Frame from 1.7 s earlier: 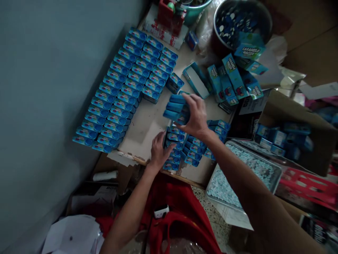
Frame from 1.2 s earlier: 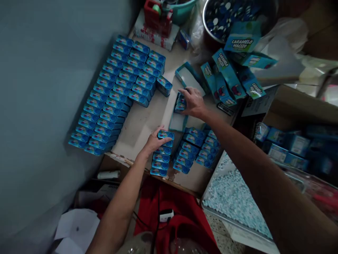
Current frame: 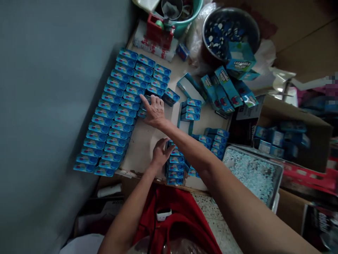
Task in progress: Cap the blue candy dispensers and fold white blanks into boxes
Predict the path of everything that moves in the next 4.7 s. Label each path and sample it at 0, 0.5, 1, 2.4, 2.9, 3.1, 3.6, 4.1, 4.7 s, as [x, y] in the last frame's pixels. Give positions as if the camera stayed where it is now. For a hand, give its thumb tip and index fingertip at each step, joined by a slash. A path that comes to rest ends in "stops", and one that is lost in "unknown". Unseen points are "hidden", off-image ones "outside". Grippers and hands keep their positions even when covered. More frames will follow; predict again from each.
bunch of blue candy dispensers: [148, 106] [190, 128] [187, 134] [188, 129] stops
bunch of blue candy dispensers: [158, 83] [158, 83] [158, 83] [158, 83] [158, 83] [158, 83] [155, 84] [162, 76] [237, 150]
teal display tray: [191, 88] [191, 88] [191, 88] [191, 88] [191, 88] [191, 88] [191, 88] [191, 88] [193, 77]
left hand: [172, 145]/[171, 141] [168, 134]/[168, 133] [177, 139]/[177, 128] [179, 188]/[166, 176] [176, 179]/[166, 174] unknown
right hand: [146, 116]/[140, 95] [190, 140]/[193, 117] [187, 140]/[182, 127] [151, 90]/[155, 77] [156, 94]/[156, 76] [155, 95]/[156, 77] [154, 97]/[153, 80] [155, 88]/[158, 55] [224, 161]/[254, 136]

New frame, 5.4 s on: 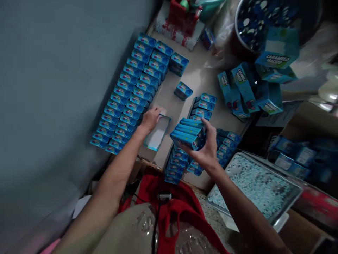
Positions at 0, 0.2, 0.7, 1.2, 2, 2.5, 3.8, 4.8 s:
bunch of blue candy dispensers: [189, 134] [169, 128] [162, 127] [161, 128] [162, 128] [161, 122] [171, 116] [171, 116]
teal display tray: [157, 133] [157, 134] [157, 140] [156, 141] [159, 140] [158, 135] [169, 128] [169, 128]
bunch of blue candy dispensers: [116, 144] [116, 144] [116, 144] [116, 144] [116, 144] [116, 144] [120, 150] [119, 152]
left hand: [160, 119]/[162, 114] [154, 128]/[151, 120] [156, 123]/[158, 122] [153, 127]/[158, 119] [154, 134]/[157, 126] [150, 139]/[152, 133] [116, 149]/[118, 140] [110, 156]/[114, 156]
right hand: [183, 145]/[202, 119] [167, 139]/[175, 114] [162, 137]/[166, 114] [161, 138]/[161, 116] [160, 135]/[159, 117] [157, 133]/[157, 110] [116, 164]/[119, 142] [120, 159]/[118, 141]

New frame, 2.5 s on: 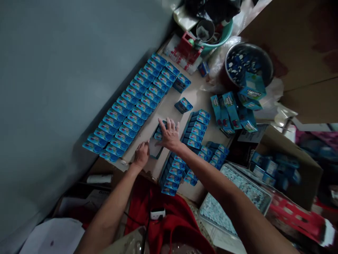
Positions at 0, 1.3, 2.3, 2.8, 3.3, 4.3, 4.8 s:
bunch of blue candy dispensers: [162, 131] [173, 126] [173, 126] [173, 126] [173, 126] [173, 126] [171, 122]
teal display tray: [156, 143] [168, 137] [168, 137] [168, 137] [168, 137] [168, 137] [167, 134]
bunch of blue candy dispensers: [114, 150] [117, 155] [116, 158] [163, 148] [167, 147] [165, 145] [164, 142]
left hand: [148, 147]/[150, 141] [112, 155]/[116, 144] [105, 162]/[107, 163] [157, 155]/[155, 146] [168, 157]/[162, 140] [156, 147]/[150, 145] unknown
right hand: [157, 141]/[161, 119] [109, 172]/[117, 147] [115, 167]/[116, 146] [159, 161]/[157, 150] [164, 156]/[164, 143] [185, 129]/[184, 124] [173, 109]/[171, 115]

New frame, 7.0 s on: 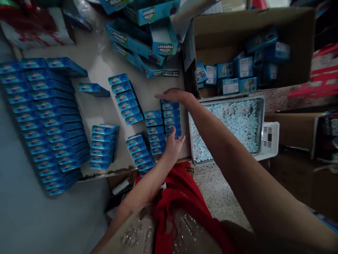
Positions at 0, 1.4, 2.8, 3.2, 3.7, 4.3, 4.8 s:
bunch of blue candy dispensers: [122, 88] [122, 88] [122, 88] [122, 88] [125, 94] [149, 83] [200, 72]
bunch of blue candy dispensers: [130, 111] [130, 111] [130, 111] [130, 111] [129, 115] [186, 110] [216, 111]
teal display tray: [127, 101] [127, 101] [127, 101] [127, 101] [129, 107] [165, 105] [190, 103]
tray filled with blue dispensers: [172, 119] [180, 108] [172, 113] stops
tray filled with blue dispensers: [156, 132] [156, 132] [190, 106] [177, 111] stops
right hand: [155, 96]/[165, 100] [190, 130]/[194, 125] [200, 126]/[197, 127] [160, 130]/[160, 137] [103, 85]/[123, 85] [200, 110]/[193, 120] [219, 135]/[204, 136]

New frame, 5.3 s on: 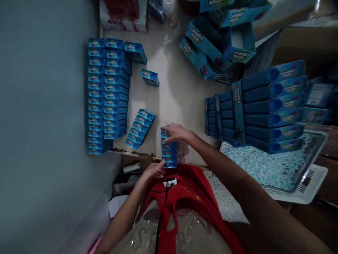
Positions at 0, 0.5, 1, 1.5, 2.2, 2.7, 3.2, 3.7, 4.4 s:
bunch of blue candy dispensers: [144, 120] [144, 120] [144, 120] [144, 120] [139, 119] [184, 109] [208, 102] stops
teal display tray: [140, 129] [140, 129] [140, 129] [140, 129] [136, 129] [189, 127] [196, 119] stops
bunch of blue candy dispensers: [136, 138] [136, 138] [136, 138] [136, 138] [131, 136] [199, 134] [209, 130] stops
tray filled with blue dispensers: [169, 148] [173, 146] [169, 143] [196, 114] [189, 122] stops
teal display tray: [207, 44] [207, 44] [207, 44] [207, 44] [207, 44] [207, 44] [207, 44] [207, 44] [192, 39]
left hand: [165, 162]/[158, 165] [170, 158]/[165, 154] [166, 156]/[162, 152] [203, 104]/[204, 89] [130, 135]/[134, 136] [184, 106]/[177, 101] [169, 97]/[167, 91] [171, 49]/[173, 50] [175, 43]/[183, 29]
right hand: [162, 141]/[159, 128] [172, 135]/[173, 127] [174, 127]/[175, 125] [195, 130]/[194, 130] [137, 115]/[144, 116] [201, 137]/[202, 133] unknown

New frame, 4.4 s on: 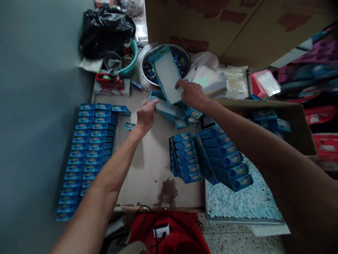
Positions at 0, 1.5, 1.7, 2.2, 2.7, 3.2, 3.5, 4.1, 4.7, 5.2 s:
teal display tray: [167, 75] [158, 163] [158, 163] [158, 163] [158, 163] [158, 163] [158, 163] [156, 171] [147, 174] [145, 173]
teal display tray: [166, 107] [140, 185] [141, 195] stops
teal display tray: [170, 117] [170, 117] [123, 160] [124, 160] [122, 164] stops
teal display tray: [194, 111] hidden hidden [173, 205] [152, 213] stops
bunch of blue candy dispensers: [90, 184] [90, 184] [90, 184] [90, 184] [90, 184] [98, 190] [94, 194] [154, 161] [148, 163] [148, 165]
left hand: [155, 110]/[159, 103] [136, 193]/[134, 189] [127, 174]/[115, 173] [135, 173]/[131, 166] [96, 204]/[95, 196] [90, 194]/[95, 186] [86, 221]/[89, 214] [151, 168]/[149, 162] [143, 172]/[143, 166] unknown

